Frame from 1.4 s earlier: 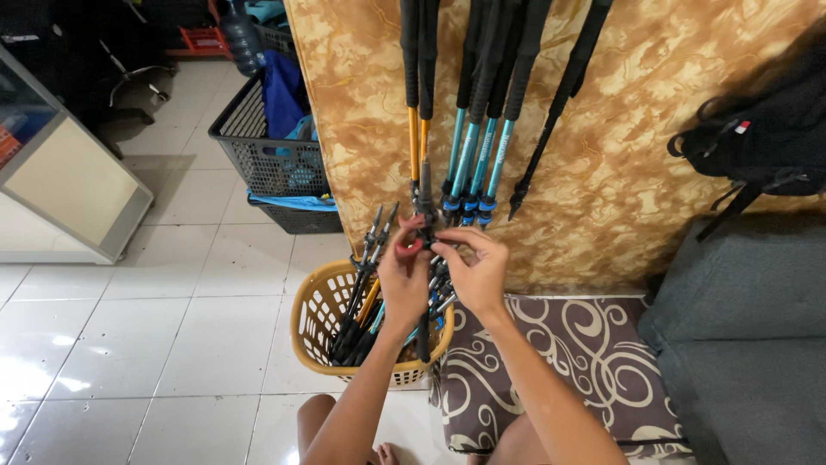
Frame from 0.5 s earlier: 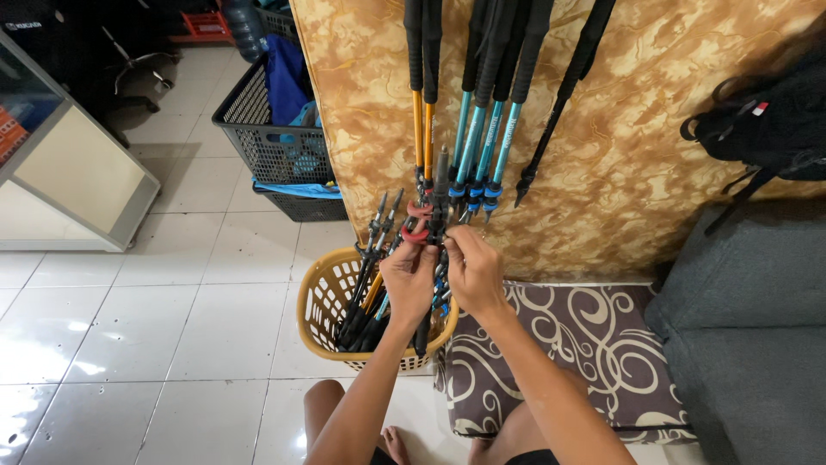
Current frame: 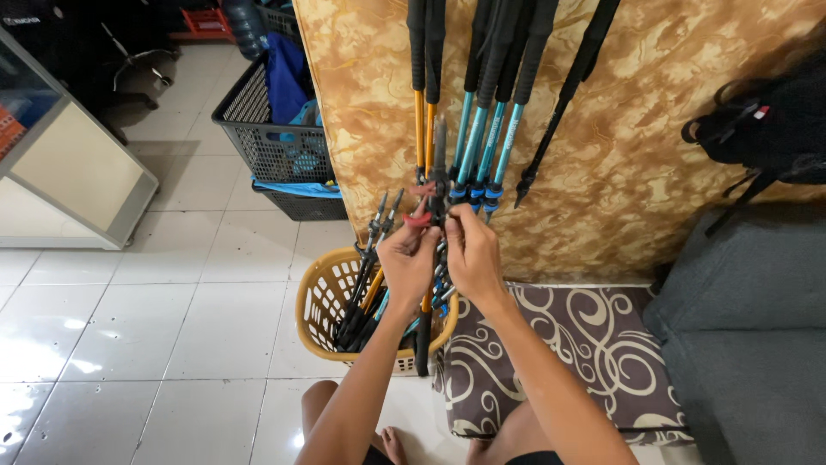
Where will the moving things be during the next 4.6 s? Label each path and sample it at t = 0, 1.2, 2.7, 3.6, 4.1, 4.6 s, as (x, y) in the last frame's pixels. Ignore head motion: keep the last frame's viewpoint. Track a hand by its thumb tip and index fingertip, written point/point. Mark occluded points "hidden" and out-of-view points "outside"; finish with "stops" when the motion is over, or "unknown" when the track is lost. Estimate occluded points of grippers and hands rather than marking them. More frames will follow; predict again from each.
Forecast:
orange trekking pole with black grip and red locks: (427, 292) (440, 297) (448, 297) (442, 283) (452, 291) (449, 288)
left hand: (438, 224)/(440, 212) (446, 218)/(435, 202) (451, 230)/(447, 219) (451, 236)/(451, 215) (465, 237)/(469, 229) (454, 245)/(455, 237)
right hand: (452, 219)/(446, 222) (454, 210)/(448, 211) (462, 216)/(454, 222) (465, 199)/(457, 186) (480, 205)/(436, 184) (468, 206)/(446, 189)

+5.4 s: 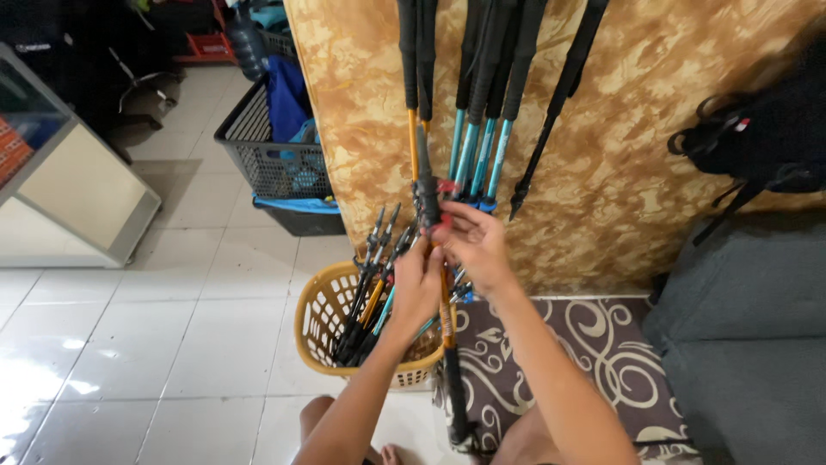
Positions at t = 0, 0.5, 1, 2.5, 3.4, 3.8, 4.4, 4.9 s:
orange trekking pole with black grip and red locks: (444, 297) (422, 285) (426, 299) (428, 292) (439, 296) (433, 291) (424, 293) (424, 291)
left hand: (440, 249)/(450, 260) (419, 236)/(438, 213) (430, 245)/(425, 205) (434, 254)/(426, 210) (436, 263)/(426, 218) (433, 258)/(428, 213) (424, 242)/(411, 199) (432, 238)/(424, 201)
right hand: (427, 234)/(439, 201) (445, 213)/(445, 209) (452, 214)/(449, 215) (466, 210)/(454, 193) (436, 217)/(439, 198) (431, 217)/(440, 194) (450, 179)/(441, 160) (440, 195)/(442, 189)

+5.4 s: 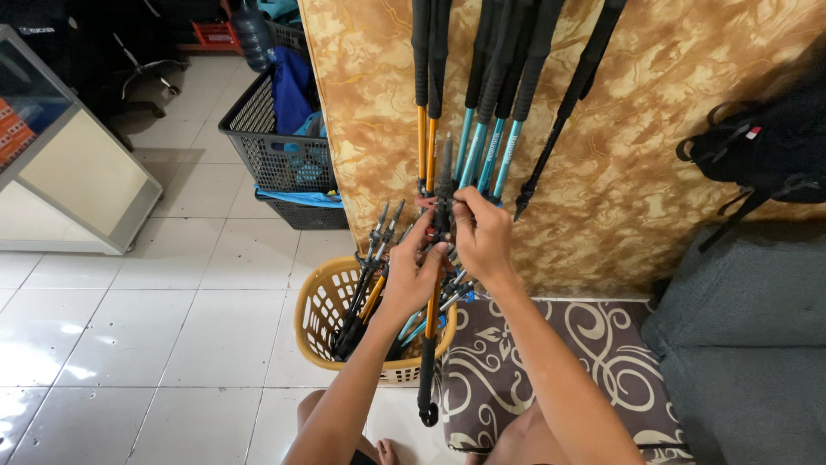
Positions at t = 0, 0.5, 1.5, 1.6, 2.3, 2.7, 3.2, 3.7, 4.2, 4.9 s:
left hand: (441, 241)/(435, 205) (446, 246)/(438, 211) (446, 251)/(430, 196) (446, 251)/(433, 197) (427, 241)/(418, 193) (446, 249)/(427, 198) (442, 246)/(435, 197) (445, 248)/(438, 204) (446, 246)/(426, 201) (452, 250)/(431, 192)
right hand: (460, 200)/(450, 204) (466, 205)/(455, 205) (459, 197)/(445, 172) (448, 201)/(444, 171) (453, 191)/(437, 177) (453, 201)/(447, 195) (467, 193)/(451, 197) (468, 195)/(459, 207) (439, 204)/(448, 182) (477, 193)/(452, 179)

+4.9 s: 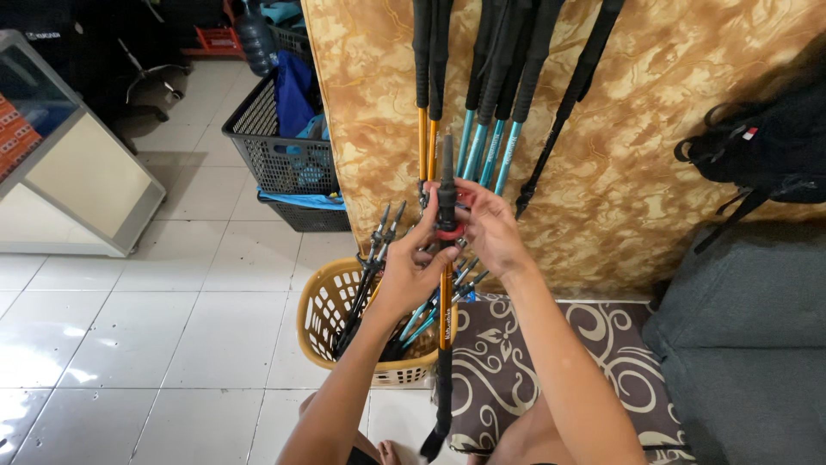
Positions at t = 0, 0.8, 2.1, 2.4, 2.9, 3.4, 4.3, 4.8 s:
orange trekking pole with black grip and red locks: (445, 300) (433, 298) (434, 297) (428, 295) (437, 295) (436, 305) (431, 296) (426, 245)
left hand: (453, 248)/(433, 190) (457, 252)/(445, 209) (431, 232)/(436, 194) (432, 234)/(434, 193) (454, 243)/(430, 189) (460, 248)/(436, 196) (456, 250)/(439, 204) (426, 204)/(338, 162)
right hand: (478, 192)/(453, 178) (435, 205)/(442, 187) (466, 188)/(456, 205) (473, 187)/(457, 198) (465, 198)/(454, 178) (461, 204)/(445, 170) (437, 203)/(439, 178) (428, 248)/(417, 242)

